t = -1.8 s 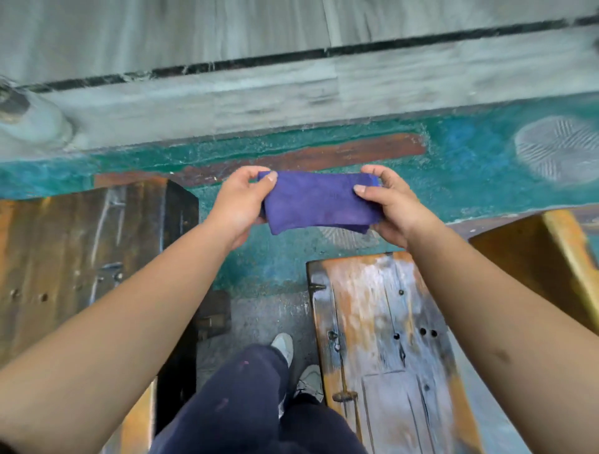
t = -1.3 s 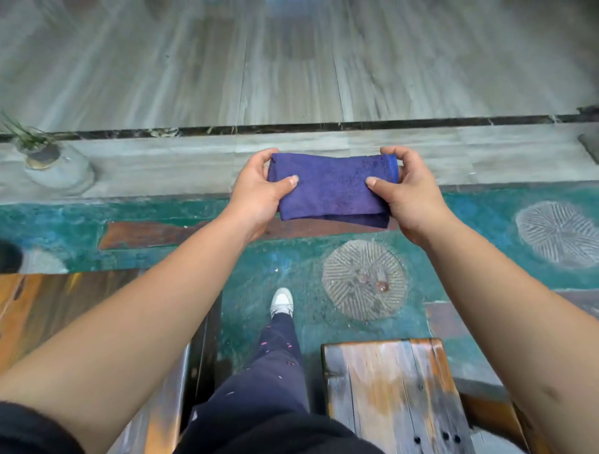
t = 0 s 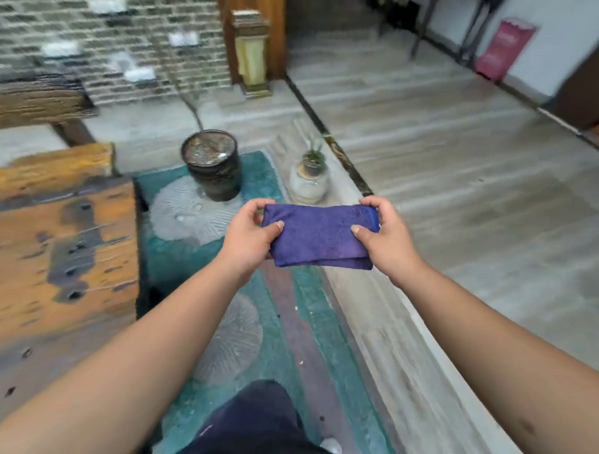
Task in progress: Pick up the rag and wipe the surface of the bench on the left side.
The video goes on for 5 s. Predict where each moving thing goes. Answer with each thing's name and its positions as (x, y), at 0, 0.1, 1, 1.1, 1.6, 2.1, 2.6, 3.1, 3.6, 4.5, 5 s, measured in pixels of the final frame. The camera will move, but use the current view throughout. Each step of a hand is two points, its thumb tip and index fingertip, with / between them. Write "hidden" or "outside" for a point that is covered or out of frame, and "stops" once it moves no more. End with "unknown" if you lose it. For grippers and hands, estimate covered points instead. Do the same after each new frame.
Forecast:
purple rag: (321, 235) (290, 218) (134, 119) (127, 114) (89, 130) (86, 166) (93, 180) (55, 188) outside (4, 194) (89, 167)
left hand: (279, 225)/(277, 208) (250, 213)/(246, 195) (110, 127)/(96, 118) (108, 123)/(91, 115) (78, 141)/(63, 140) (83, 176)/(70, 177) (85, 181)/(76, 187) (46, 189)/(32, 198) outside (1, 193)/outside (90, 167)/(83, 174)
right hand: (353, 227)/(359, 203) (320, 208)/(322, 184) (147, 106)/(135, 93) (137, 101)/(125, 89) (92, 118)/(81, 113) (88, 157)/(78, 154) (90, 177)/(85, 177) (48, 185)/(38, 185) outside (3, 191)/outside (87, 163)/(85, 166)

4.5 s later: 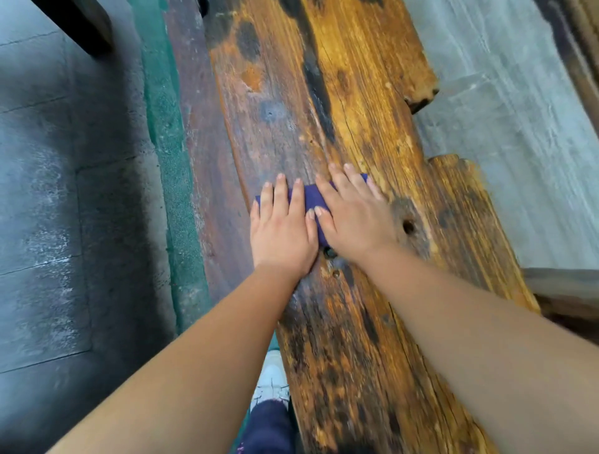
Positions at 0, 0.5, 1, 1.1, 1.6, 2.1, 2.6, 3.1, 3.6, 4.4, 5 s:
purple rag: (314, 212) (441, 426) (406, 280) (389, 234) (347, 66) (346, 3) (335, 42) (290, 162) (284, 125) outside outside
left hand: (309, 213)/(295, 186) (434, 442)/(410, 391) (392, 271)/(375, 237) (378, 227)/(363, 196) (337, 48)/(329, 24) outside (329, 26)/(322, 6) (280, 155)/(270, 135) (272, 110)/(261, 90) outside outside
right hand: (321, 209)/(324, 180) (457, 428)/(451, 385) (407, 269)/(413, 237) (394, 224)/(399, 196) (350, 48)/(363, 32) outside (341, 28)/(349, 17) (298, 146)/(307, 132) (283, 107)/(292, 87) outside outside

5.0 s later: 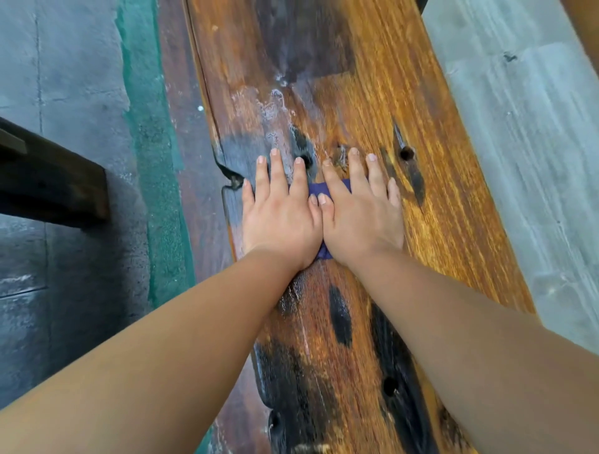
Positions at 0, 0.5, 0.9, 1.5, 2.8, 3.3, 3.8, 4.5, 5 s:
purple rag: (321, 217) (320, 216) (318, 313) (313, 300) (284, 83) (327, 190) (346, 181) (353, 2) outside
left hand: (312, 193)/(295, 157) (309, 194)/(291, 158) (305, 303)/(275, 262) (298, 284)/(269, 243) (269, 62)/(250, 33) (315, 178)/(299, 142) (335, 162)/(328, 128) outside outside
right hand: (326, 192)/(330, 162) (325, 193)/(342, 152) (324, 302)/(344, 254) (316, 282)/(336, 231) (282, 56)/(297, 21) (329, 175)/(351, 143) (349, 161)/(368, 128) outside outside

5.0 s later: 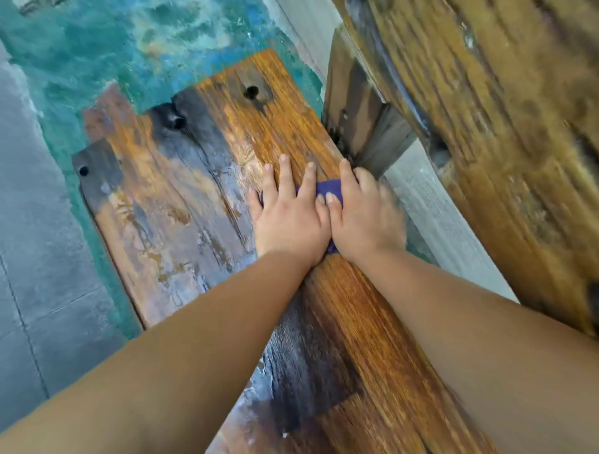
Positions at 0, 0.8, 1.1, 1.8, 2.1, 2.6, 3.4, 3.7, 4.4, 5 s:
purple rag: (329, 212) (325, 292) (289, 431) (179, 256) (145, 171) (130, 149) (217, 251) (225, 212) (237, 85) (235, 88)
left hand: (322, 196)/(310, 165) (311, 297)/(295, 259) (273, 421)/(257, 375) (158, 248)/(140, 219) (119, 160)/(103, 136) (112, 139)/(112, 133) (205, 239)/(198, 204) (213, 196)/(210, 164) (223, 59)/(220, 78) (223, 56)/(218, 78)
right hand: (332, 194)/(347, 160) (325, 291)/(340, 249) (285, 421)/(301, 360) (168, 238)/(180, 197) (127, 151)/(136, 116) (122, 133)/(143, 118) (219, 238)/(239, 205) (224, 195)/(245, 162) (234, 61)/(249, 67) (229, 47)/(247, 78)

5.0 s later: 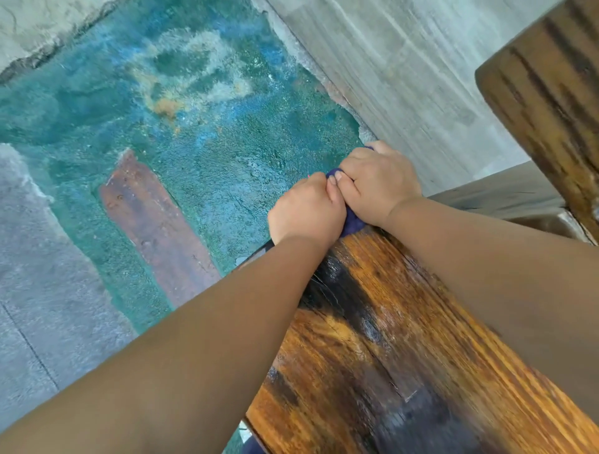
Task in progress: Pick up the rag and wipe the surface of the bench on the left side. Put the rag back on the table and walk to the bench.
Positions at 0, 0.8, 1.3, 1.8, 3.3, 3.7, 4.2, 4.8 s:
purple rag: (344, 206) (153, 285) hidden hidden hidden hidden hidden hidden
left hand: (331, 176)/(322, 195) (14, 358)/outside unknown
right hand: (341, 168)/(348, 186) (119, 306)/(122, 275) unknown

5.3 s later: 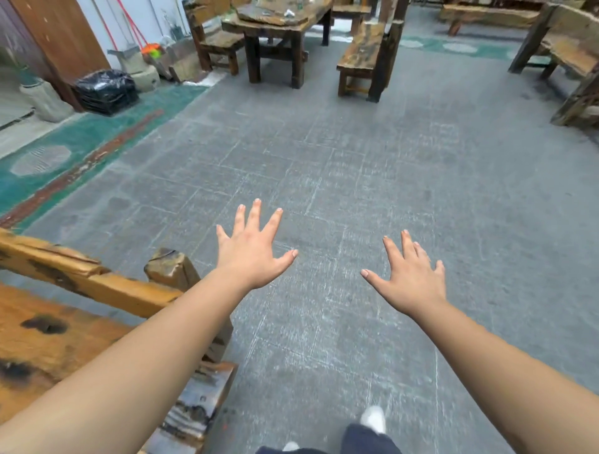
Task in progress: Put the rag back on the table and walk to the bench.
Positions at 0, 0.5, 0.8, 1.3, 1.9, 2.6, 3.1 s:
wooden bench with backrest: (66, 328) (66, 328) (66, 328) (66, 328) (66, 328) (15, 341) outside
left hand: (296, 250)/(278, 208) (253, 180)/(223, 162) (178, 186)/(139, 181) (128, 248)/(95, 277) (159, 297)/(174, 310) (159, 306)/(174, 316) (139, 350)/(157, 358)
right hand: (363, 270)/(386, 239) (301, 172)/(302, 154) (218, 166)/(208, 150) (141, 219)/(106, 225) (131, 290)/(119, 303) (130, 301)/(117, 300) (112, 340)/(99, 336)

